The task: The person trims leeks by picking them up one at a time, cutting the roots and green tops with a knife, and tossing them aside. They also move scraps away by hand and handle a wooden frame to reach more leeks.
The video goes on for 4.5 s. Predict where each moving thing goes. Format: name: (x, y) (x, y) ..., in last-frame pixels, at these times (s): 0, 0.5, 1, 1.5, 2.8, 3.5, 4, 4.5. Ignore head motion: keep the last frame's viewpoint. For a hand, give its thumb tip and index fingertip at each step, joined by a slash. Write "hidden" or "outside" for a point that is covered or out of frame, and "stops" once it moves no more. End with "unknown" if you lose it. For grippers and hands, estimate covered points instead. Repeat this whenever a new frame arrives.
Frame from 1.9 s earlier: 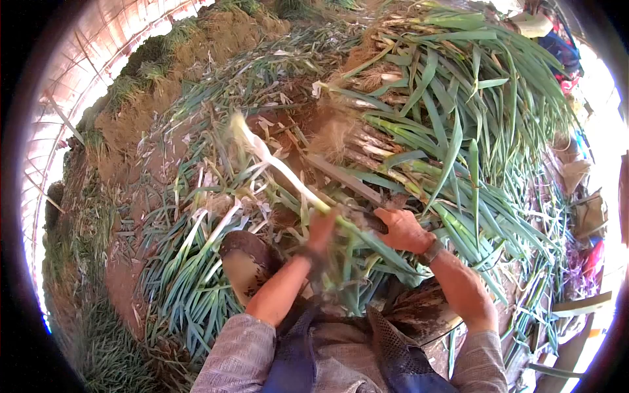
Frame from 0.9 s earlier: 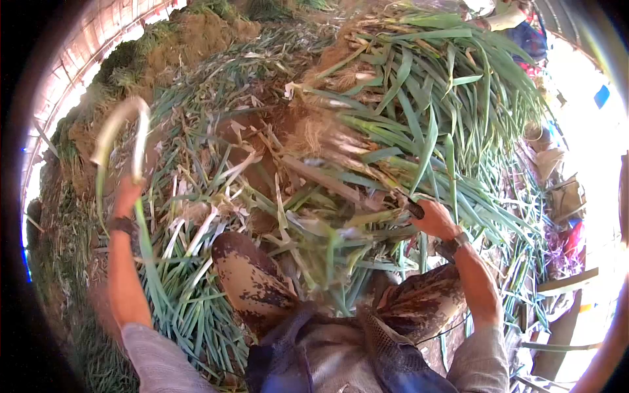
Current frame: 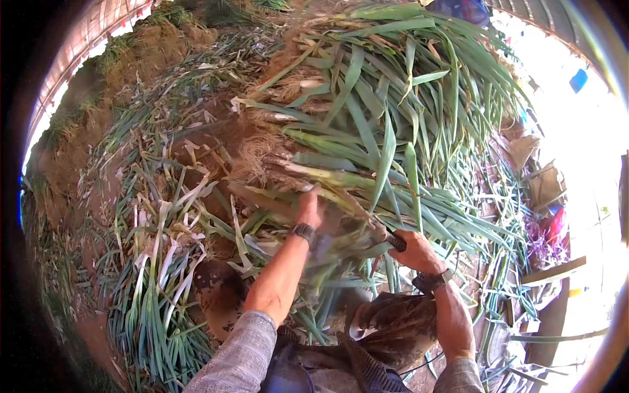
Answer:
black-handled knife: (374, 225) (376, 212) (342, 238) (320, 236) (308, 233) (326, 240) (325, 242) (332, 240)
leek with white stalk: (316, 200) (303, 184) (284, 206) (292, 223) (295, 236) (271, 205) (273, 209) (270, 200)
left hand: (319, 181)/(321, 182) (283, 138)/(292, 136) (257, 165)/(260, 167) (284, 210)/(287, 210) (286, 222)/(292, 220) (254, 175)/(251, 177) (253, 174)/(257, 180) (271, 185)/(272, 185)
right hand: (392, 248)/(396, 238) (393, 246)/(394, 229) (366, 254)/(365, 241) (341, 246)/(342, 231) (326, 247)/(327, 229) (350, 255)/(347, 237) (345, 253)/(346, 237) (351, 252)/(355, 239)

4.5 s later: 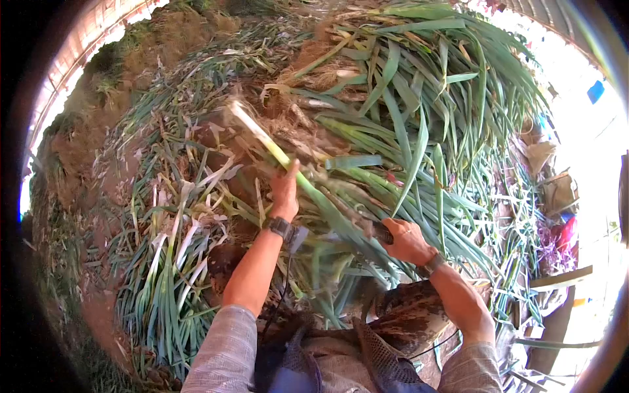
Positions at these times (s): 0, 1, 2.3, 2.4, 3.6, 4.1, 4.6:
black-handled knife: (364, 225) (357, 219) (350, 211) (351, 212) (353, 207) (357, 212) (349, 205)
leek with white stalk: (303, 183) (304, 181) (288, 172) (286, 174) (260, 196) (84, 191) hidden
left hand: (306, 168)/(305, 169) (303, 176)/(305, 177) (276, 148)/(283, 148) (273, 144)/(280, 143) (229, 142)/(246, 143) (84, 125)/(88, 128) (277, 166)/(281, 170)
right hand: (381, 237)/(385, 225) (375, 235)/(375, 222) (368, 230)/(370, 210) (367, 230)/(369, 210) (371, 223)/(377, 208) (375, 231)/(379, 215) (366, 220)/(370, 206)

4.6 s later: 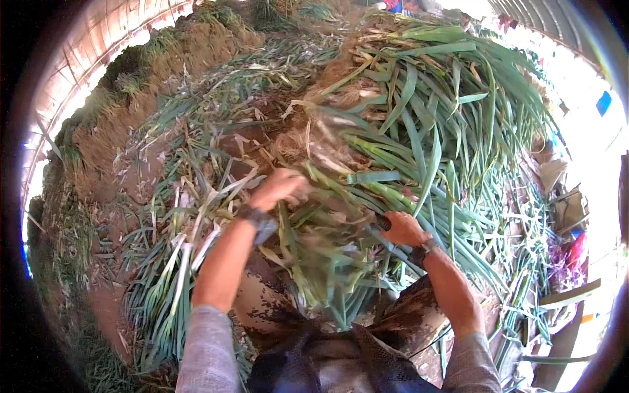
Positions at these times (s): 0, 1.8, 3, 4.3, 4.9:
black-handled knife: (368, 216) (358, 222) (380, 236) (368, 211) (367, 210)
leek with white stalk: (339, 195) (348, 235) (348, 227) (344, 209) (335, 218)
left hand: (305, 174)/(308, 179) (353, 232)/(358, 238) (340, 220)/(356, 228) (332, 178)/(337, 181) (308, 175)/(336, 198)
right hand: (383, 230)/(387, 218) (376, 237)/(377, 226) (399, 250)/(397, 234) (380, 224)/(385, 207) (382, 228)/(387, 208)

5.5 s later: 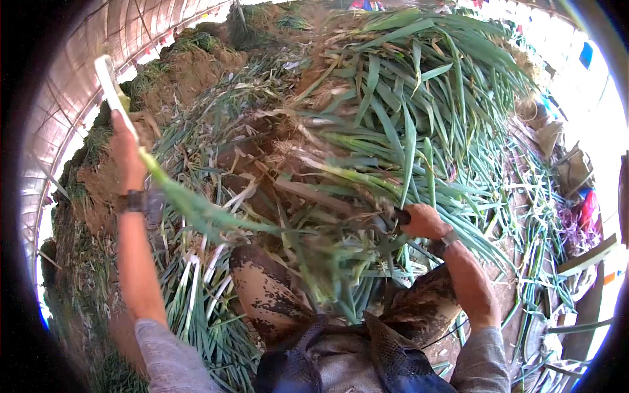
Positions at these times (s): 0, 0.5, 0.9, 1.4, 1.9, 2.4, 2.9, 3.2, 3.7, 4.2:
black-handled knife: (381, 206) (382, 204) (398, 198) (419, 208) (430, 222) (390, 217) (354, 199) (343, 186) (377, 217) (385, 222)
pair of leeks: (364, 181) (364, 181) (361, 184) (371, 191) (366, 201) (360, 211) (353, 211) (352, 211) (357, 216) (332, 200)
left hand: (121, 112)/(141, 118) (249, 159)/(254, 165) (331, 166)/(331, 171) (349, 172)/(347, 178) (338, 172)/(342, 170) (352, 200)/(355, 200) (355, 212)/(356, 204) (352, 203)/(354, 201) (353, 209)/(356, 207) (305, 173)/(314, 176)
right hand: (403, 223)/(405, 212) (403, 220)/(407, 209) (412, 219)/(415, 210) (437, 225)/(441, 218) (450, 241)/(450, 229) (410, 229)/(410, 219) (366, 206)/(367, 198) (354, 199)/(357, 193) (394, 231)/(393, 217) (405, 234)/(404, 223)

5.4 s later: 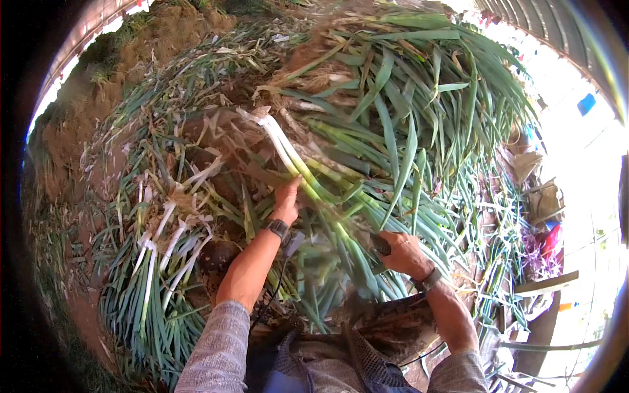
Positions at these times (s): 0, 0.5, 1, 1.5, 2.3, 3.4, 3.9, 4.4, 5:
black-handled knife: (364, 236) (360, 237) (355, 232) (351, 223) (369, 208) (350, 214) (360, 212) (362, 228) (358, 193)
pair of leeks: (318, 198) (311, 201) (314, 203) (316, 204) (310, 203) (306, 192) (319, 198) (313, 199) (323, 189)
left hand: (300, 173)/(301, 176) (292, 170)/(293, 176) (283, 169)/(299, 171) (292, 175)/(295, 179) (300, 193)/(297, 194) (289, 161)/(294, 164) (301, 158)/(308, 161) (310, 165)/(306, 171) (314, 147)/(322, 150)
right hand: (380, 247)/(381, 236) (381, 252)/(381, 240) (375, 245)/(373, 235) (365, 236)/(364, 222) (373, 231)/(377, 221) (366, 227)/(361, 214) (369, 228)/(371, 212) (382, 243)/(381, 232) (367, 204)/(372, 189)

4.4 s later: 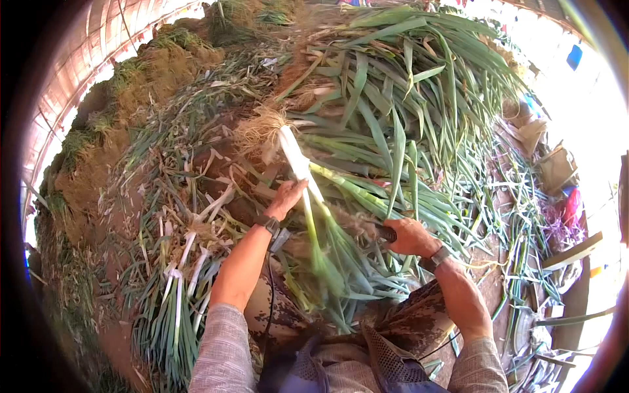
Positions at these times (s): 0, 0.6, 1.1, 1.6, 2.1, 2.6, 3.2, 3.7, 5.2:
black-handled knife: (366, 227) (353, 194) (352, 190) (346, 199) (341, 187) (363, 222) (373, 219) (370, 214) (378, 211)
pair of leeks: (316, 208) (323, 197) (300, 203) (304, 203) (302, 214) (295, 205) (97, 200) hidden hidden
leek with white stalk: hidden hidden hidden hidden hidden (350, 195) (350, 195) (350, 195) (356, 211)
left hand: (307, 177)/(306, 184) (307, 160)/(316, 161) (276, 155)/(306, 170) (269, 153)/(295, 161) (259, 152)/(292, 159) (251, 134)/(254, 144) (108, 126)/(100, 142) (248, 176)/(249, 184) (355, 207)/(362, 211)
right hand: (387, 239)/(385, 228) (363, 203)/(367, 188) (369, 209)/(371, 194) (363, 217)/(364, 201) (361, 211)/(364, 189) (388, 239)/(385, 226) (398, 234)/(400, 225) (394, 230)/(396, 218) (391, 229)/(392, 215)

